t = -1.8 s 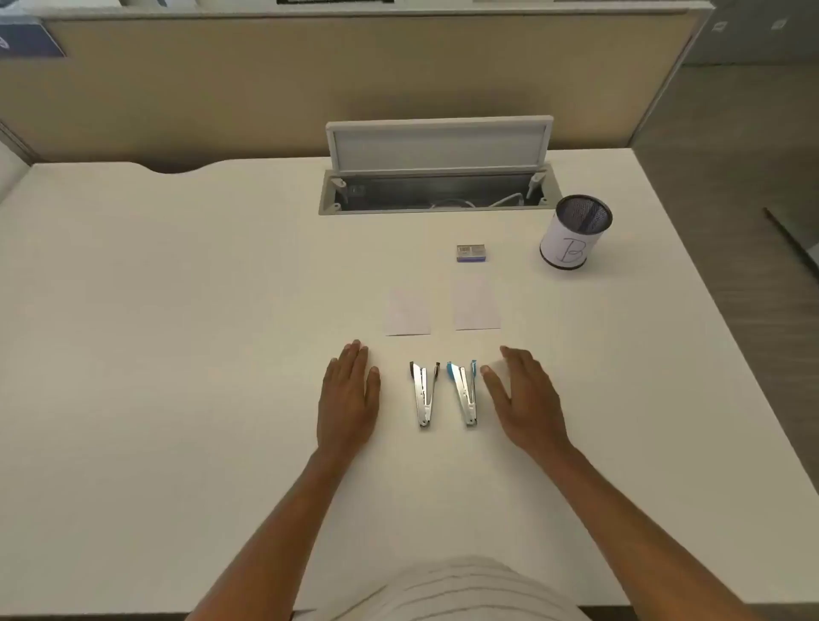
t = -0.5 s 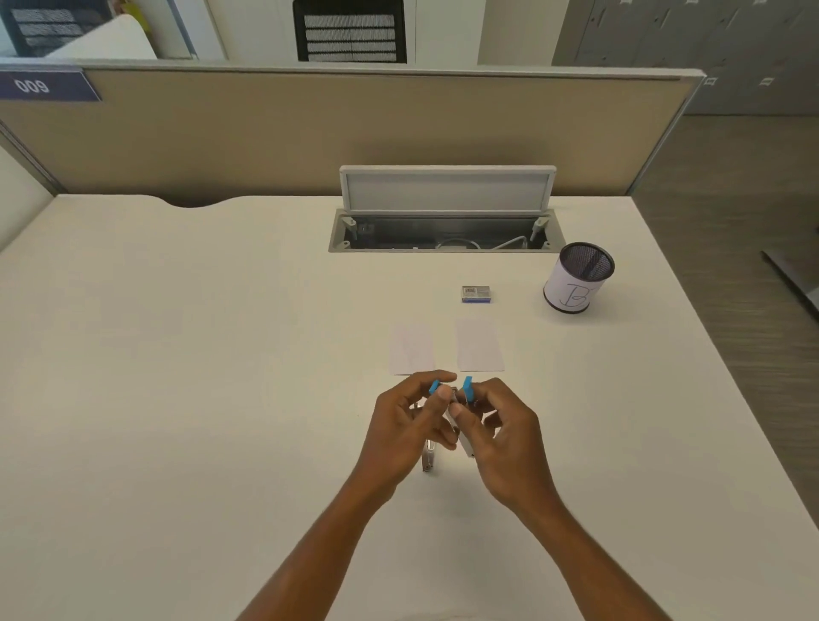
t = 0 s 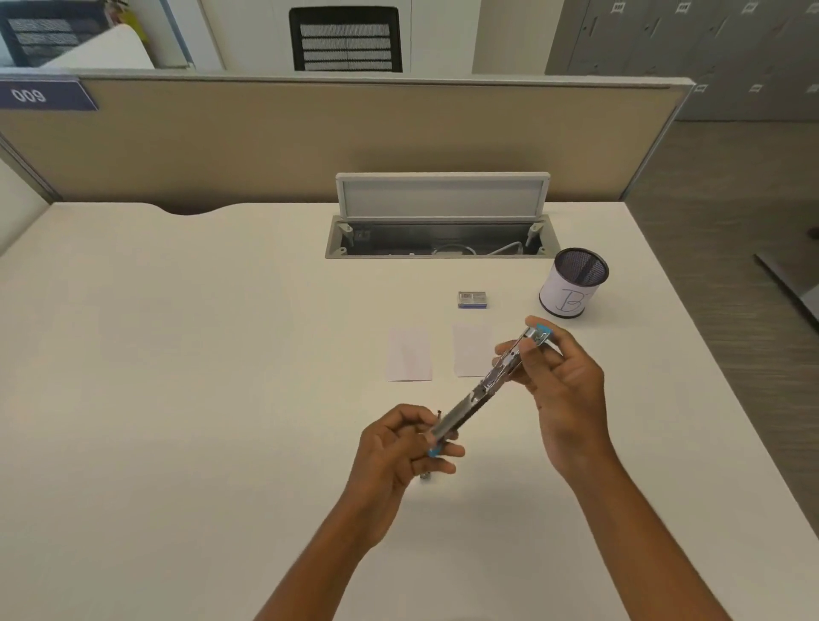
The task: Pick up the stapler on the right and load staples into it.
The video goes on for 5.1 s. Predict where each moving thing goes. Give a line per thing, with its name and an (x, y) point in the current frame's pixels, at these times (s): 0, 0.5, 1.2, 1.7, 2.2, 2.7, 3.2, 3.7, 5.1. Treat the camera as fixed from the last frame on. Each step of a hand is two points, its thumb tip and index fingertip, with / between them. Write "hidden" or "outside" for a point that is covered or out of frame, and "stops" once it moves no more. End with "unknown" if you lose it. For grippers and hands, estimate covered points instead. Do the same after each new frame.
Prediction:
metal stapler with blue tips: (486, 389) (460, 440) (446, 444) (449, 442) (443, 435) (453, 442) (446, 440) (480, 383) (447, 438)
left hand: (431, 435)/(439, 423) (465, 383)/(490, 406) (440, 389)/(465, 412) (447, 384)/(471, 408) (437, 378)/(461, 396) (450, 384)/(478, 401) (445, 381)/(472, 402) (471, 403)/(475, 409) (438, 393)/(463, 404)
right hand: (523, 341)/(521, 320) (463, 365)/(461, 348) (451, 384)/(443, 376) (460, 393)/(462, 395) (445, 416)/(445, 420) (462, 355)/(465, 342) (455, 389)/(457, 359) (509, 373)/(453, 385) (438, 454)/(452, 453)

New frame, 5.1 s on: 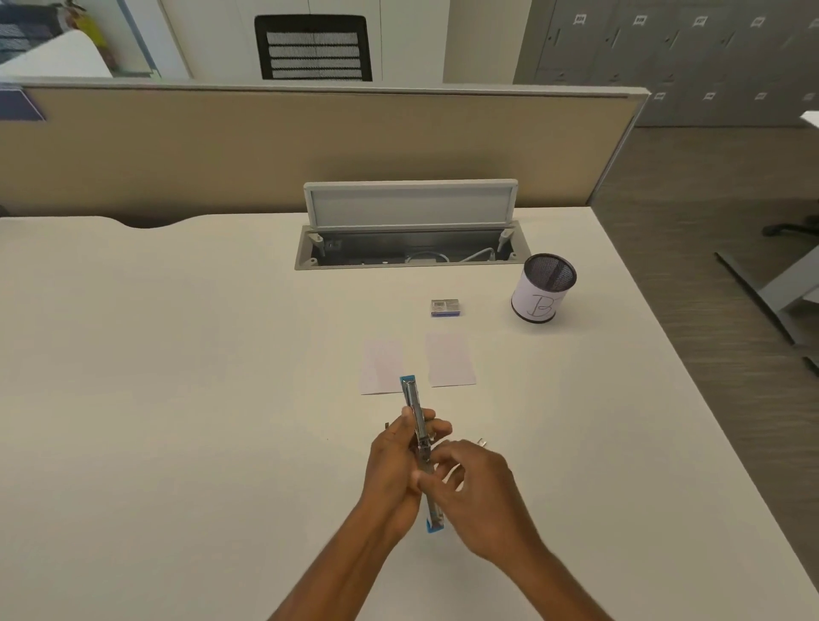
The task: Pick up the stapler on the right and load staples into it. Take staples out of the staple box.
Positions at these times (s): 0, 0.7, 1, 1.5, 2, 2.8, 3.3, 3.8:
metal stapler with blue tips: (422, 451) (449, 456) (442, 457) (443, 474) stops
left hand: (410, 407)/(436, 417) (420, 426)/(428, 412) (360, 424)/(368, 406) (330, 433)/(321, 413) (333, 413)/(328, 393) (444, 296)/(423, 291) (442, 299)/(428, 292) (440, 298)/(430, 300)
right hand: (411, 471)/(426, 468) (443, 451)/(453, 466) (441, 451)/(454, 465) (446, 412)/(470, 426) (481, 366)/(480, 374) (465, 305)/(460, 303) (463, 306)/(460, 304) (457, 306)/(459, 303)

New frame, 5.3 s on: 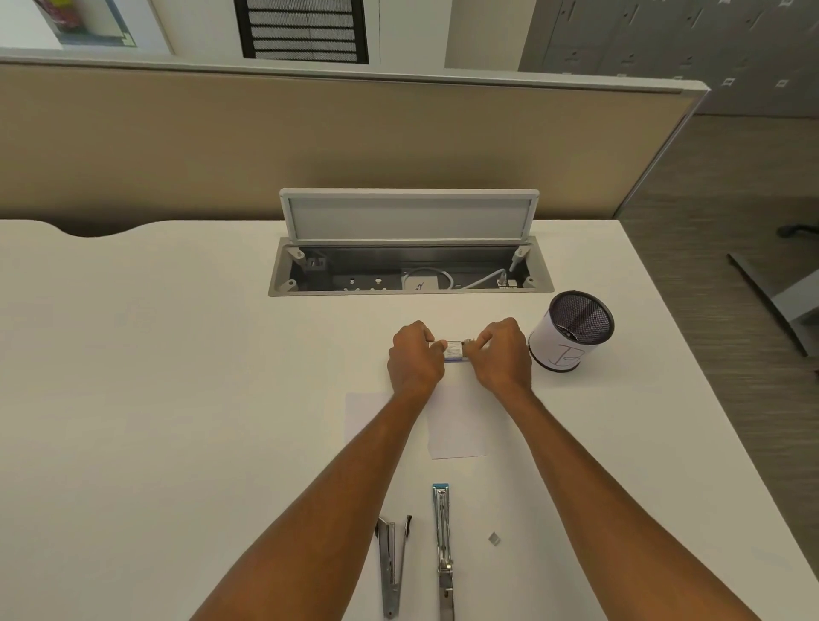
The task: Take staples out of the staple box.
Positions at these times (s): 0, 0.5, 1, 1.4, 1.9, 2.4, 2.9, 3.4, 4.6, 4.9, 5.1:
thin strip of staples: hidden hidden hidden (469, 369) (471, 406) hidden hidden hidden hidden hidden hidden
left hand: (443, 339)/(433, 343) (442, 340)/(430, 343) (434, 326)/(422, 329) (468, 369)/(476, 382) (462, 398)/(476, 407) (457, 356)/(446, 327) (457, 357)/(449, 337) (457, 356)/(449, 336) (458, 357)/(450, 336) (459, 360)/(448, 333) (460, 361)/(445, 321)
right hand: (467, 341)/(479, 349) (469, 345)/(478, 345) (485, 333)/(483, 325) (473, 378)/(474, 373) (468, 409)/(473, 402) (482, 347)/(472, 349) (468, 348)/(472, 355) (485, 336)/(482, 342) (471, 348)/(462, 356) (501, 346)/(481, 344) (496, 355)/(478, 350)

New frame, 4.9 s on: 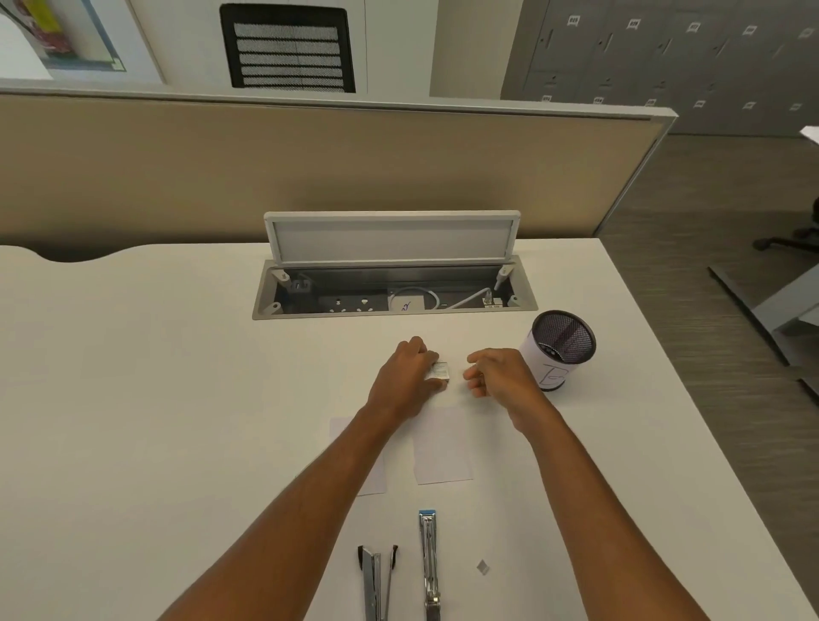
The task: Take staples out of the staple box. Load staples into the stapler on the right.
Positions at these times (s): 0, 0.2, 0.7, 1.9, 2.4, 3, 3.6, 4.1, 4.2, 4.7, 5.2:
metal stapler with blue tips: (430, 580) (430, 580) (430, 580) (449, 554) (457, 559) (431, 556) (418, 551) (425, 565) (427, 567) (434, 595) (429, 601)
thin strip of staples: hidden hidden (458, 524) (442, 556) hidden hidden hidden hidden hidden hidden hidden
left hand: (445, 381)/(434, 354) (445, 382)/(430, 343) (403, 587)/(412, 594) outside/(442, 611) outside (434, 582)/(452, 566) (408, 581)/(422, 544) (411, 597)/(424, 570) (410, 603)/(424, 574) outside/(429, 588) outside/(432, 604)
right hand: (486, 367)/(467, 365) (480, 376)/(463, 372) (454, 545)/(450, 539) (448, 552)/(443, 557) (469, 552)/(464, 548) (423, 563)/(413, 558) (401, 576)/(400, 578) (389, 588)/(391, 579) (387, 592)/(397, 590) (391, 600)/outside (393, 602)/(397, 565)

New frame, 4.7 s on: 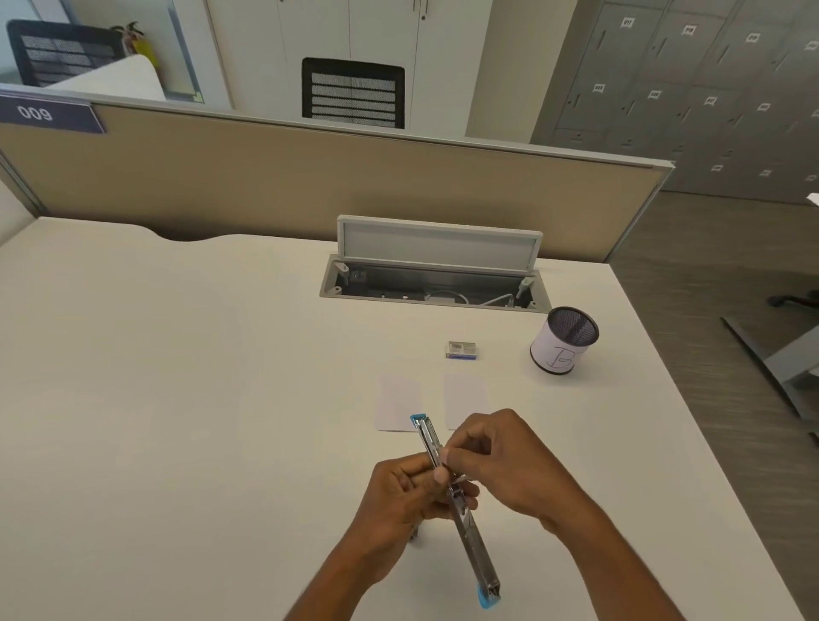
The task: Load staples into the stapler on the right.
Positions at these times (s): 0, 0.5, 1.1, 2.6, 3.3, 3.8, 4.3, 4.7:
metal stapler with blue tips: (457, 505) (452, 509) (440, 502) (470, 444) (507, 436) (506, 436) (522, 437) (526, 435)
left hand: (453, 461)/(464, 457) (448, 469)/(465, 468) (434, 454)/(457, 442) (469, 460)/(483, 487) (423, 426)/(431, 454) (427, 422)/(434, 448) (429, 426)/(436, 454) (434, 427)/(440, 455)
right hand: (441, 452)/(444, 465) (441, 455)/(446, 431) (438, 486)/(432, 405) (492, 399)/(443, 404) (517, 400)/(475, 389) (515, 400)/(470, 391) (532, 386)/(487, 389) (537, 381)/(487, 382)

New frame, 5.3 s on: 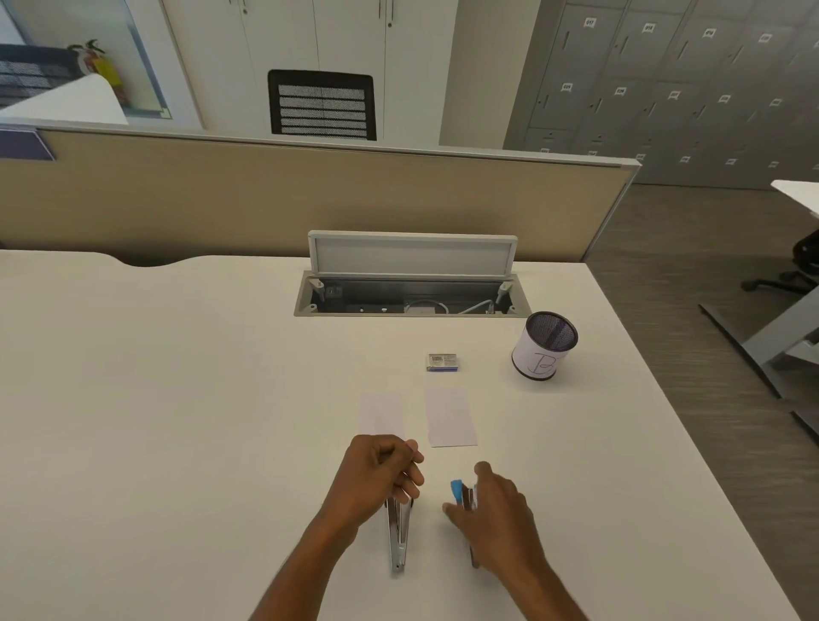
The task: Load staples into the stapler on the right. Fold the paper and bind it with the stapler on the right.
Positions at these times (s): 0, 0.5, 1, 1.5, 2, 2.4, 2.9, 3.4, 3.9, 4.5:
metal stapler with blue tips: (466, 507) (465, 549) stops
small white paper sheet: (450, 417) (450, 417) (442, 412) (450, 408) (447, 415) (433, 416) (436, 434) (447, 429) (451, 440) (452, 485)
left hand: (413, 439)/(422, 465) (415, 437)/(425, 463) (412, 440)/(420, 466) (419, 427)/(424, 431) (433, 416)/(437, 405) (412, 422)/(419, 409) (421, 442)/(418, 423) (432, 439)/(429, 421) (432, 439)/(439, 425) (404, 446)/(423, 436)
right hand: (442, 499)/(469, 477) (437, 496)/(475, 472) (453, 411)/(457, 388) (463, 406)/(460, 401) (458, 406)/(458, 397) (488, 516)/(486, 499) (513, 448)/(506, 445) (569, 328)/(563, 327) (461, 443)/(452, 430) (475, 427)/(447, 435)

